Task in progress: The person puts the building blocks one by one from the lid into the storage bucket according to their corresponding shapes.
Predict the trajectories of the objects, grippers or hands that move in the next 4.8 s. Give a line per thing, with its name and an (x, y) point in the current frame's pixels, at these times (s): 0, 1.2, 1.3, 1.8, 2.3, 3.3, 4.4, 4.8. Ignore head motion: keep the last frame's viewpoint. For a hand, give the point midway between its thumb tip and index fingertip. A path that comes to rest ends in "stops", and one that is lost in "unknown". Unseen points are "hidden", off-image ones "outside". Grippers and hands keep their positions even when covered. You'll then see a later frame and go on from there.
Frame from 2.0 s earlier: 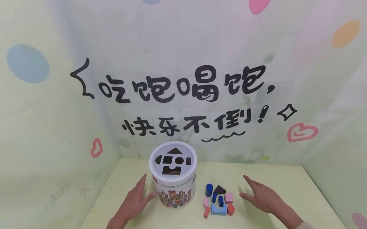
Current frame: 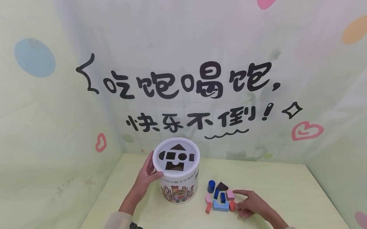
red cylinder block: (232, 206) (232, 206) (232, 205) (231, 200) (224, 192) (211, 183) (199, 167) (194, 163)
right hand: (229, 199) (225, 207) (225, 206) (225, 200) (217, 192) (204, 182) (191, 167) (187, 164)

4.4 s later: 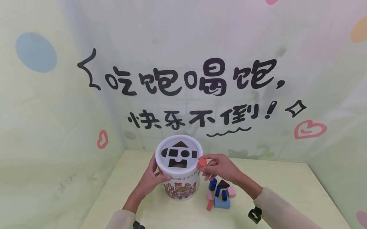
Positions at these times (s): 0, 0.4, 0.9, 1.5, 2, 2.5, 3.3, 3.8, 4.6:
red cylinder block: (202, 165) (197, 161) (191, 155) (186, 151) hidden hidden hidden hidden hidden
right hand: (194, 165) (189, 161) (183, 157) (179, 154) (179, 152) (190, 149) (206, 153) (208, 163) (208, 173)

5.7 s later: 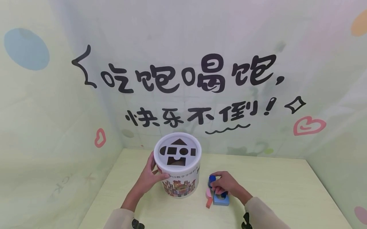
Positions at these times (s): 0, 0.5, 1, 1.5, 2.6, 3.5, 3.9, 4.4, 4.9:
dark blue cylinder block: (212, 181) (211, 180) (212, 177) (210, 173) (203, 171) (195, 161) (192, 155) (188, 150) (185, 146)
right hand: (205, 180) (205, 180) (205, 176) (203, 174) (195, 174) (187, 162) (186, 157) (181, 152) (178, 148)

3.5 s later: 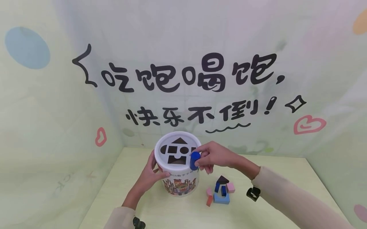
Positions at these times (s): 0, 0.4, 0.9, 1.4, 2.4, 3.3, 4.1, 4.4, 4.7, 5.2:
dark blue cylinder block: (195, 160) (193, 154) (189, 150) (185, 146) hidden hidden hidden hidden hidden hidden
right hand: (188, 161) (186, 156) (182, 151) (179, 147) (188, 145) (201, 154) (202, 172) (203, 177) (203, 182) (203, 188)

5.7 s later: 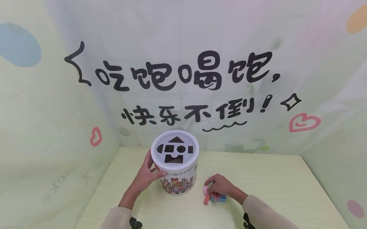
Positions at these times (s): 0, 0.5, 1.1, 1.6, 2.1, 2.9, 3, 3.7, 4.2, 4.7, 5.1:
pink semicircle block: (206, 190) (205, 188) (205, 188) (205, 189) (205, 185) (195, 184) (193, 185) (184, 183) (179, 170) (174, 163) (170, 156)
right hand: (200, 189) (200, 186) (200, 188) (199, 189) (201, 186) (188, 187) (186, 189) (179, 184) (174, 171) (169, 162) (166, 156)

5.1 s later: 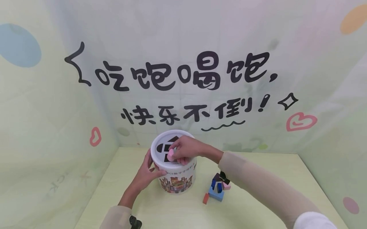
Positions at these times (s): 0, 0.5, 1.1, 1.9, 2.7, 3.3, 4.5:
pink semicircle block: (170, 155) (165, 150) (161, 146) hidden hidden hidden hidden
right hand: (166, 156) (160, 153) (157, 149) (162, 143) (180, 141) (192, 143) (213, 160)

